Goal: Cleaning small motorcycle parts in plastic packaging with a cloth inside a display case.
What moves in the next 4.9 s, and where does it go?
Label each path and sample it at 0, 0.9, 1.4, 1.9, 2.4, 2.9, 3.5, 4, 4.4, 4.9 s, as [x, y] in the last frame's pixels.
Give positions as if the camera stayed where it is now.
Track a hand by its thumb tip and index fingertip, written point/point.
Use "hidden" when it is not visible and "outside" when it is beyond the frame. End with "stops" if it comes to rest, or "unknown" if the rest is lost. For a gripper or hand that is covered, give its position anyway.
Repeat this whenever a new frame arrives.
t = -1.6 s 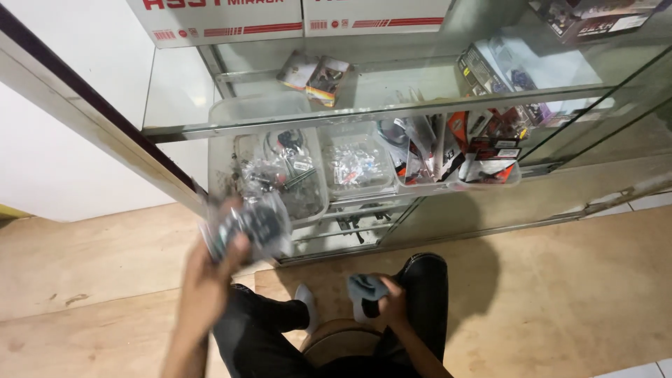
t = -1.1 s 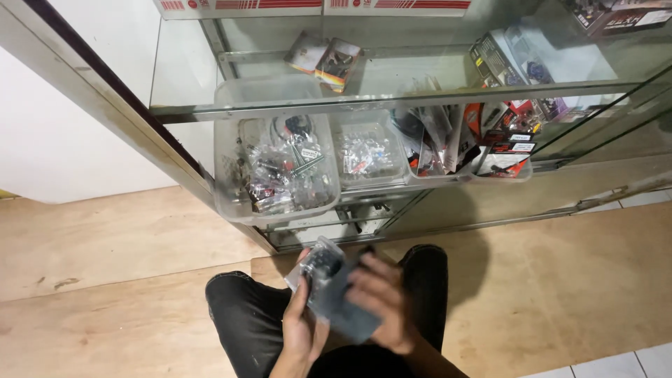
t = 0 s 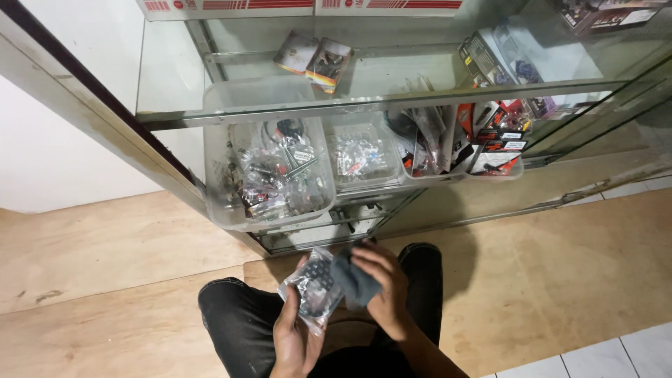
clear plastic bag with black wired part: [313, 288] [316, 274] [315, 280] [309, 282] [310, 274] [312, 298] [322, 264] [296, 288] [302, 277] [311, 294]
dark grey cleaning cloth: [355, 279] [341, 300] [365, 270] [347, 281] [323, 307] [340, 270] [358, 295] [339, 286] [308, 311] [312, 294]
left hand: [291, 288]/[308, 257] [301, 286]/[317, 258] [287, 281]/[307, 252] [281, 284]/[302, 252] [262, 294]/[307, 254] [304, 293]/[311, 266] [281, 287]/[294, 254] [261, 295]/[288, 250] [270, 299]/[304, 278] [290, 300]/[314, 282]
right hand: [349, 273]/[351, 260] [333, 306]/[339, 291] [364, 268]/[369, 253] [341, 280]/[342, 265] [318, 314]/[312, 301] [341, 274]/[336, 250] [344, 295]/[357, 277] [335, 287]/[337, 266] [312, 315]/[301, 305] [318, 298]/[308, 278]

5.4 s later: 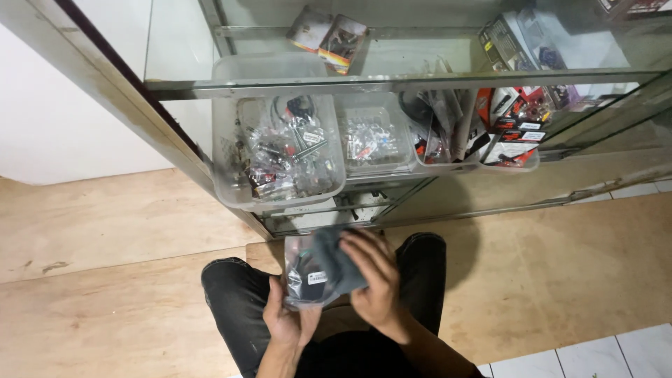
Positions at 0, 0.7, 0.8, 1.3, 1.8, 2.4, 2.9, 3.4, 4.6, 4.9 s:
clear plastic bag with black wired part: [309, 273] [305, 278] [308, 275] [302, 280] [290, 262] [294, 271] [304, 294] [300, 294] [301, 277] [303, 274]
dark grey cleaning cloth: [338, 261] [326, 266] [339, 250] [320, 274] [313, 300] [321, 275] [315, 259] [311, 273] [330, 259] [299, 282]
left hand: [274, 279]/[300, 242] [267, 278]/[306, 248] [269, 278]/[303, 247] [267, 282]/[303, 254] [242, 277]/[277, 245] [243, 287]/[284, 238] [252, 282]/[313, 252] [252, 278]/[311, 256] [252, 277]/[295, 242] [265, 280]/[301, 260]
right hand: [338, 261]/[341, 241] [337, 266]/[322, 249] [345, 257]/[342, 235] [325, 269]/[319, 255] [313, 298]/[307, 285] [334, 282]/[321, 260] [312, 263]/[311, 249] [327, 266]/[308, 258] [335, 257]/[328, 240] [306, 284]/[296, 267]

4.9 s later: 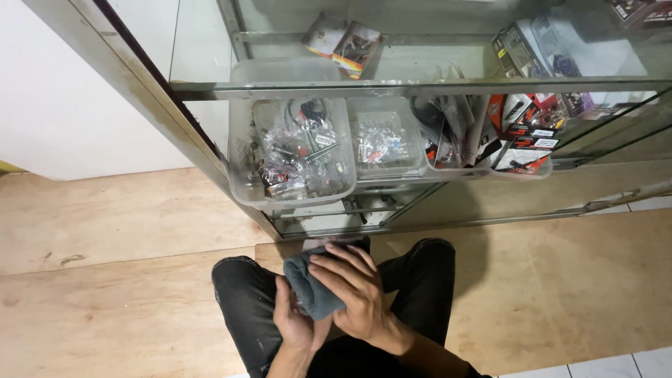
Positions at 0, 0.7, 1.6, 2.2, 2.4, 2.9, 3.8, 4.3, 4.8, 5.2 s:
clear plastic bag with black wired part: [315, 275] [315, 275] [316, 261] [318, 275] [318, 281] [307, 263] [321, 290] [316, 276] [319, 277] [322, 274]
dark grey cleaning cloth: [312, 282] [316, 288] [317, 308] [321, 285] [341, 269] [320, 305] [322, 260] [354, 254] [358, 260] [362, 262]
left hand: [277, 279]/[314, 261] [275, 282]/[311, 253] [268, 283]/[309, 259] [276, 280]/[319, 259] [278, 281]/[316, 254] [258, 282]/[304, 259] [294, 287]/[322, 262] [287, 280]/[309, 253] [291, 281]/[310, 256] [300, 273]/[312, 244]
right hand: [319, 285]/[310, 267] [318, 286]/[313, 274] [320, 318]/[309, 299] [318, 283]/[317, 273] [360, 278]/[339, 250] [318, 304]/[316, 295] [329, 274]/[326, 246] [365, 250]/[347, 241] [352, 273]/[345, 250] [349, 282]/[349, 254]

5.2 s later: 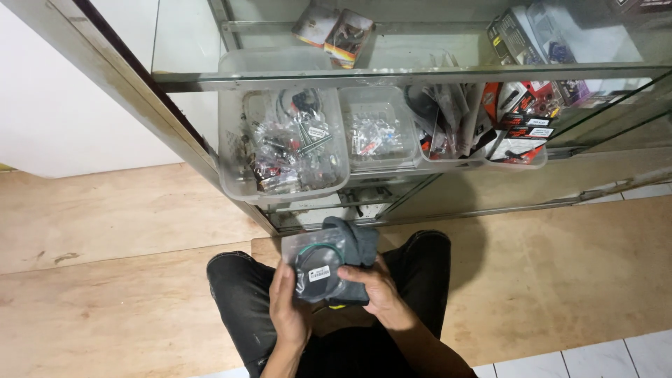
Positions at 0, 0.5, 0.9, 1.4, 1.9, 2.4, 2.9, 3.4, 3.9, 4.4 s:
clear plastic bag with black wired part: [314, 267] [305, 255] [302, 269] [298, 273] [302, 262] [305, 282] [285, 261] [295, 259] [298, 261] [304, 258]
dark grey cleaning cloth: [354, 254] [305, 311] [337, 245] [317, 285] [299, 295] [331, 265] [318, 303] [302, 305] stops
left hand: [291, 268]/[302, 237] [275, 274]/[295, 228] [256, 261]/[297, 230] [259, 263]/[306, 236] [265, 268]/[307, 236] [270, 266]/[301, 234] [241, 269]/[270, 227] [250, 274]/[287, 234] [254, 270]/[296, 233] [261, 258]/[307, 234]
right hand: [341, 274]/[341, 246] [305, 313]/[302, 294] [346, 248]/[345, 228] [311, 291]/[313, 271] [301, 296]/[291, 277] [333, 265]/[329, 247] [309, 310]/[312, 290] [299, 313]/[295, 290] [300, 305]/[295, 292] [310, 317]/[287, 301]

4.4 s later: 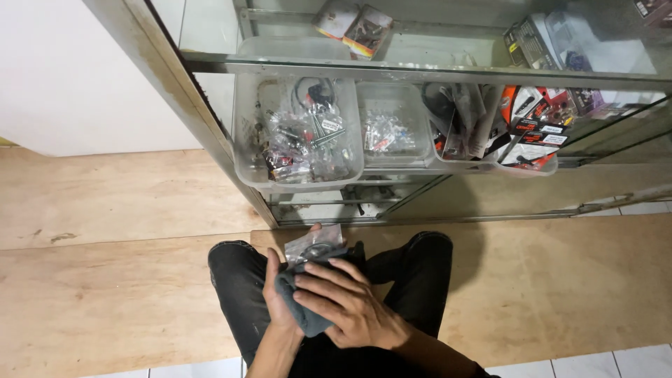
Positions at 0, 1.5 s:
clear plastic bag with black wired part: [314, 253] [316, 282]
dark grey cleaning cloth: [310, 297] [331, 269]
left hand: [271, 250]/[318, 229] [280, 254]/[327, 247]
right hand: [317, 313]/[296, 294] [326, 272]/[327, 258]

